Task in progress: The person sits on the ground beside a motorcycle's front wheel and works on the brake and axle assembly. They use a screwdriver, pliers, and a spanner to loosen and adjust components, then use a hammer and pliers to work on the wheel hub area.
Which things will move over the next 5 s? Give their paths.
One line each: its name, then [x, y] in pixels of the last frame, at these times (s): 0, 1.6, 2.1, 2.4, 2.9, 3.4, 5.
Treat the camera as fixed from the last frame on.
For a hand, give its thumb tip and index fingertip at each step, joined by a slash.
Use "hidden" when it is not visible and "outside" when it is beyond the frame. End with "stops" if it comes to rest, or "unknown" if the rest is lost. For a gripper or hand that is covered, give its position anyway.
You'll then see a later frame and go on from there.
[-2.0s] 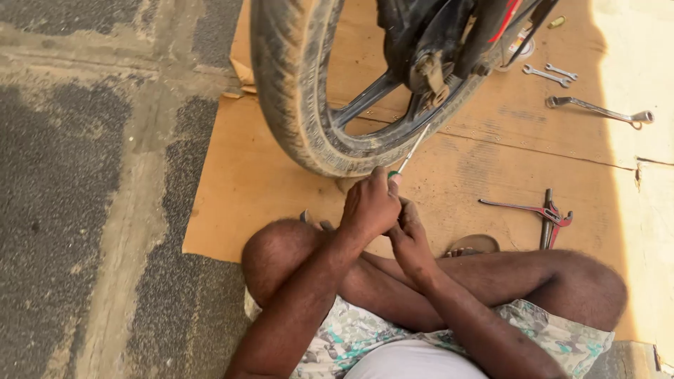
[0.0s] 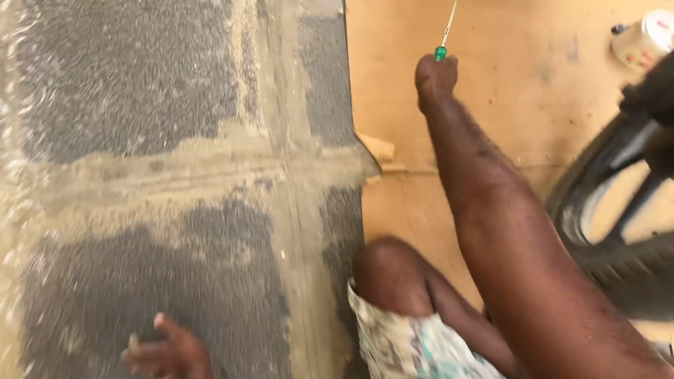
green-handled screwdriver: [443, 44] outside [329, 1] [189, 75] outside outside outside
flat black spanner: hidden hidden hidden [169, 76] outside outside hidden
right hand: [431, 54]/[436, 61] outside [358, 13]/[360, 22] [162, 108]/[165, 124] outside outside unknown

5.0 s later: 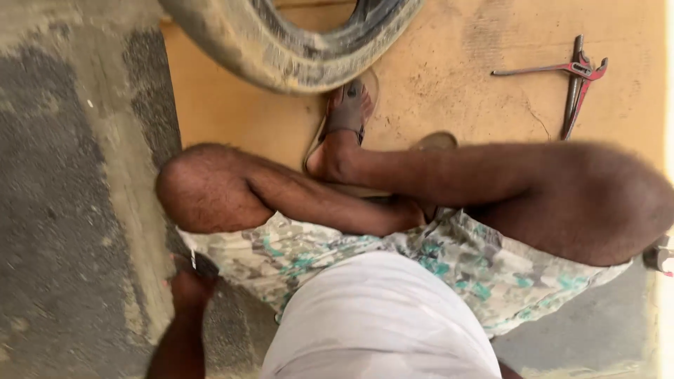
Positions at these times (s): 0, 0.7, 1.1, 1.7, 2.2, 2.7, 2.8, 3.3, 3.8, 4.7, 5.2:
green-handled screwdriver: [193, 260] [64, 260] [393, 93] [415, 23] [417, 16] [418, 17] [418, 17] [418, 16] [421, 18] [431, 12] [433, 14]
left hand: [216, 280]/[168, 258] [50, 247]/[60, 233] [395, 116]/[382, 80] [417, 45]/[401, 34] [411, 47]/[395, 41] [410, 49]/[392, 41] [409, 48]/[392, 41] [413, 57]/[388, 48] [423, 45]/[402, 26] [430, 45]/[415, 17] [435, 48]/[418, 20]

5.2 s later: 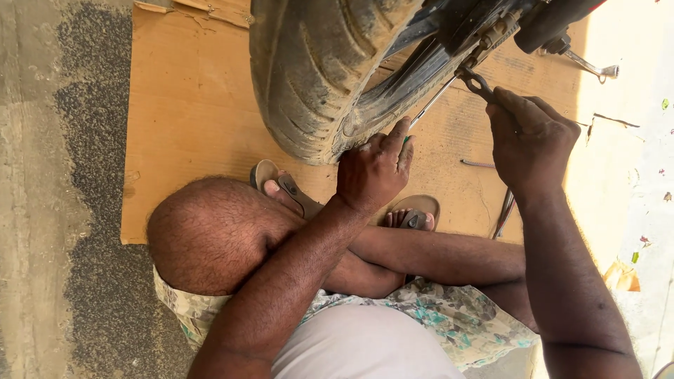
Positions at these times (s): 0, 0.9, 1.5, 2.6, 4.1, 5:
flat black spanner: [491, 98] [496, 98] [498, 99] hidden [494, 105] [472, 105]
right hand: [493, 105]/[496, 96] [499, 103]/[499, 94] [505, 113]/[509, 97] [426, 60]/[432, 47] [519, 132]/[525, 125] [480, 128]/[485, 122]

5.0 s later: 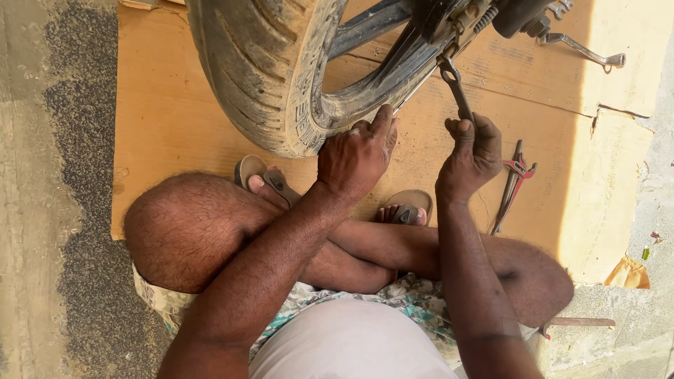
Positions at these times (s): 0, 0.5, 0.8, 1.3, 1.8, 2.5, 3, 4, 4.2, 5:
green-handled screwdriver: [400, 106] [423, 100] [403, 124] [359, 168] [348, 179] [382, 241] stops
flat black spanner: [460, 99] [470, 92] [477, 77] [498, 62] hidden hidden hidden [404, 196] stops
red adjustable pliers: [516, 172] [516, 172] [516, 172] [516, 172] [516, 172] [516, 172] [516, 172] [500, 171] [492, 169] [596, 232]
left hand: [396, 128]/[386, 103] [413, 120]/[403, 95] [396, 139]/[380, 135] [354, 170]/[351, 169] [350, 172]/[346, 169] [454, 79]/[436, 56] [439, 78]/[434, 68] [431, 70]/[407, 71] [440, 86]/[418, 66] [418, 221]/[402, 196]
right hand: [468, 123]/[474, 117] [489, 84]/[508, 81] [507, 55]/[521, 55] [485, 31]/[501, 20] [359, 126]/[351, 112] [486, 155]/[475, 148] [473, 168]/[470, 159] [473, 184]/[486, 178] [471, 181]/[480, 176] [501, 185]/[485, 169]

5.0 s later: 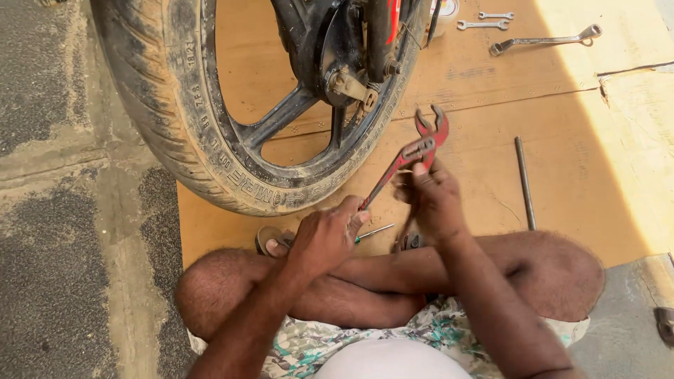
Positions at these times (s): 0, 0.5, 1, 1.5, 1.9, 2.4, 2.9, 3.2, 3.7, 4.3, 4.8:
red adjustable pliers: [413, 163] [358, 187] [360, 187] [377, 185] [374, 188] [374, 185] [371, 182] stops
left hand: [367, 214]/[358, 202] [319, 229]/[320, 222] [355, 244]/[346, 237] [393, 251]/[368, 220] [401, 252]/[369, 214] [405, 253]/[371, 215] [404, 250]/[370, 223] [405, 252]/[370, 224] [405, 252]/[374, 218] [403, 251]/[373, 217] [403, 249]/[363, 225]
right hand: [420, 166]/[410, 161] [345, 165]/[332, 182] [327, 181]/[324, 174] [348, 196]/[335, 180] [353, 195]/[338, 185] stops

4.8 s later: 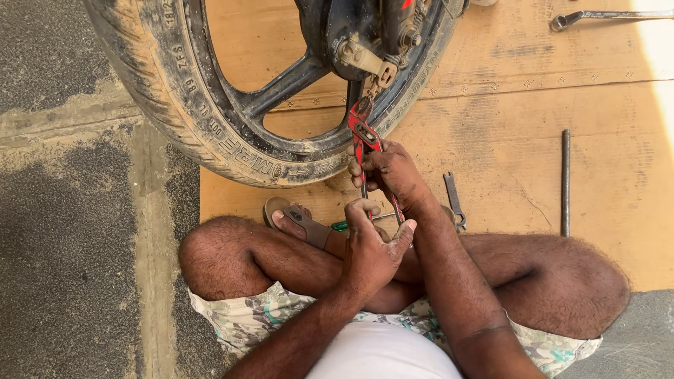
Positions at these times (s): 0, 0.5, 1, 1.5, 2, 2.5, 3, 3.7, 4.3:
red adjustable pliers: [369, 147] [368, 153] [369, 148] [372, 154] [378, 153] [375, 154] [380, 164] [377, 155] [367, 151]
left hand: [413, 227]/[373, 199] [412, 223]/[385, 216] [400, 225]/[360, 217] [378, 95]/[369, 93] [381, 91]/[370, 89] [380, 94]/[366, 86] [382, 96]/[368, 99] [377, 121]/[360, 126] [366, 200]/[397, 204]
right hand: [367, 162]/[354, 154] [361, 154]/[356, 161] [355, 169]/[354, 188] [358, 164]/[359, 184] [361, 163]/[362, 182] [361, 164]/[361, 183] [362, 163]/[361, 180] [359, 172]/[365, 186] [358, 164]/[356, 190]

